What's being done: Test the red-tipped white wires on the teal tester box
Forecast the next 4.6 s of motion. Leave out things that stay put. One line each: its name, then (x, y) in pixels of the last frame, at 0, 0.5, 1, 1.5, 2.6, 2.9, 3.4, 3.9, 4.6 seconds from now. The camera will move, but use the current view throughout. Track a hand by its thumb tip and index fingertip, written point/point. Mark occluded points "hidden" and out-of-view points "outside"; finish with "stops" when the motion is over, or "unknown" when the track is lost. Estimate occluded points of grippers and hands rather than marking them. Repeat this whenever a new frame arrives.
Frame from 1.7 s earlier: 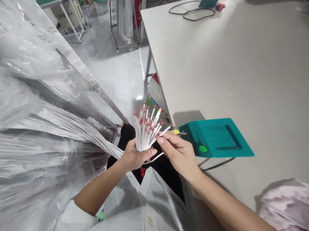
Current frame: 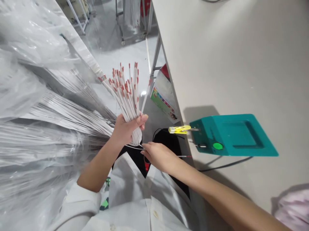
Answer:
bundle of red-tipped white wires: (129, 108) (77, 81) (153, 123) (140, 122) (154, 132) (156, 135) (155, 135) (154, 134) (150, 135)
left hand: (149, 115)/(143, 120) (124, 100)/(121, 108) (167, 138)/(163, 130) (154, 130)/(151, 137) (162, 143)/(161, 138) (163, 150)/(162, 147) (162, 146)/(161, 144) (162, 144)/(160, 144) (161, 142)/(159, 144)
right hand: (144, 151)/(144, 153) (145, 147)/(144, 143) (165, 136)/(160, 130) (154, 143)/(150, 147) (164, 140)/(163, 140) (165, 145)/(160, 147) (167, 145)/(165, 143) (168, 142)/(164, 142) (166, 139)/(163, 143)

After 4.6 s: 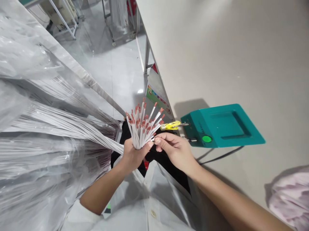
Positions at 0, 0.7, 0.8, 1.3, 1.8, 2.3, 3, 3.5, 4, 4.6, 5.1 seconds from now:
bundle of red-tipped white wires: (141, 135) (143, 140) (140, 139) (133, 135) (132, 133) (138, 135) (144, 134) (147, 126) (147, 120) (152, 124) (148, 125)
left hand: (152, 142)/(151, 144) (153, 153)/(156, 145) (151, 153)/(152, 145) (148, 147)/(145, 146) (147, 145)/(146, 144) (152, 146)/(149, 148) (158, 146)/(155, 145) (159, 137)/(159, 126) (162, 132)/(159, 124) (165, 134)/(162, 124) (160, 134)/(159, 126)
right hand: (155, 138)/(154, 142) (153, 148)/(150, 151) (151, 150)/(149, 151) (151, 142)/(147, 141) (154, 139)/(151, 139) (154, 143)/(147, 141) (160, 142)/(154, 142) (182, 127)/(175, 119) (178, 127)/(176, 128) (177, 125)/(180, 128) (171, 134)/(172, 118)

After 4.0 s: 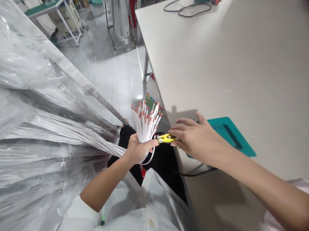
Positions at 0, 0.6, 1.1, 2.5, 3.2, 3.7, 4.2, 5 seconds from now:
bundle of red-tipped white wires: (145, 130) (149, 133) (146, 134) (140, 139) (119, 131) (142, 141) (106, 130) (137, 139)
left hand: (159, 142)/(156, 134) (161, 144)/(159, 134) (157, 144)/(156, 135) (153, 151)/(152, 151) (134, 132)/(133, 141) (153, 150)/(154, 148) (124, 133)/(123, 131) (147, 147)/(146, 149)
right hand: (174, 138)/(172, 138) (173, 136)/(176, 138) (167, 144)/(168, 129) (152, 145)/(151, 147) (162, 150)/(163, 156) (155, 151)/(152, 151) (166, 151)/(168, 156) (154, 150)/(147, 146)

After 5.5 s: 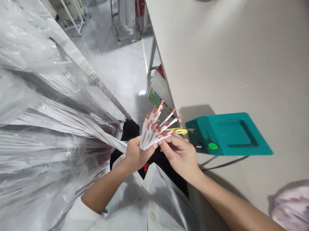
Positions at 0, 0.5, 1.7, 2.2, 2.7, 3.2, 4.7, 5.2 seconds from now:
bundle of red-tipped white wires: (150, 136) (142, 133) (138, 133) (137, 133) (133, 129) (140, 134) (135, 132) (135, 134)
left hand: (156, 144)/(155, 145) (155, 140)/(153, 145) (154, 145)/(151, 146) (153, 141)/(151, 143) (150, 139)/(149, 140) (154, 144)/(152, 146) (149, 140)/(149, 143) (149, 142)/(148, 144)
right hand: (160, 140)/(159, 145) (160, 141)/(158, 145) (156, 142)/(154, 142) (155, 137)/(153, 139) (164, 145)/(155, 142) (166, 142)/(157, 141) (163, 142)/(158, 141) (152, 139)/(152, 143)

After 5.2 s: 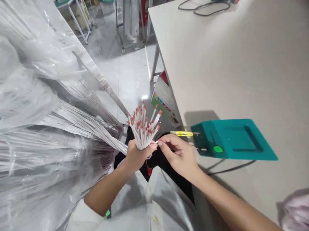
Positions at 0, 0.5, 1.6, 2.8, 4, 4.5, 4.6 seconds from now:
bundle of red-tipped white wires: (143, 136) (145, 137) (139, 132) (143, 135) (155, 134) (161, 127) (161, 126)
left hand: (157, 144)/(155, 146) (157, 149)/(155, 152) (153, 141)/(152, 147) (156, 146)/(155, 146) (164, 145)/(162, 144) (173, 140)/(170, 134) (175, 139)/(172, 133)
right hand: (160, 141)/(159, 146) (160, 150)/(156, 147) (167, 146)/(162, 148) (162, 142)/(158, 141) (181, 145)/(177, 144) (191, 132)/(186, 128) (190, 132)/(188, 130)

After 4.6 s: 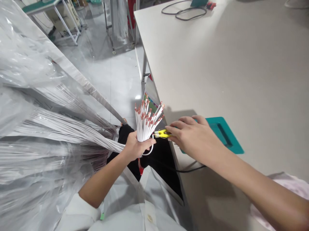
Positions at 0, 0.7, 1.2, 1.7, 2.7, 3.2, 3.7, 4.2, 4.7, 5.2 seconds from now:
bundle of red-tipped white wires: (144, 128) (151, 129) (145, 130) (138, 138) (132, 134) (96, 119) (121, 133) (120, 137) (106, 137) (127, 133)
left hand: (156, 141)/(155, 134) (156, 140)/(153, 136) (152, 141)/(149, 138) (149, 153)/(147, 150) (143, 144)/(140, 144) (113, 123)/(112, 124) (132, 143)/(131, 142) (131, 146)/(133, 146) (121, 135)/(121, 143) (138, 137)/(138, 137)
right hand: (171, 133)/(169, 131) (171, 133)/(171, 132) (164, 139)/(166, 126) (149, 150)/(145, 145) (144, 152)/(141, 146) (155, 172)/(152, 175) (135, 142)/(131, 136) (134, 142)/(134, 145) (146, 134)/(140, 137) (137, 143)/(134, 146)

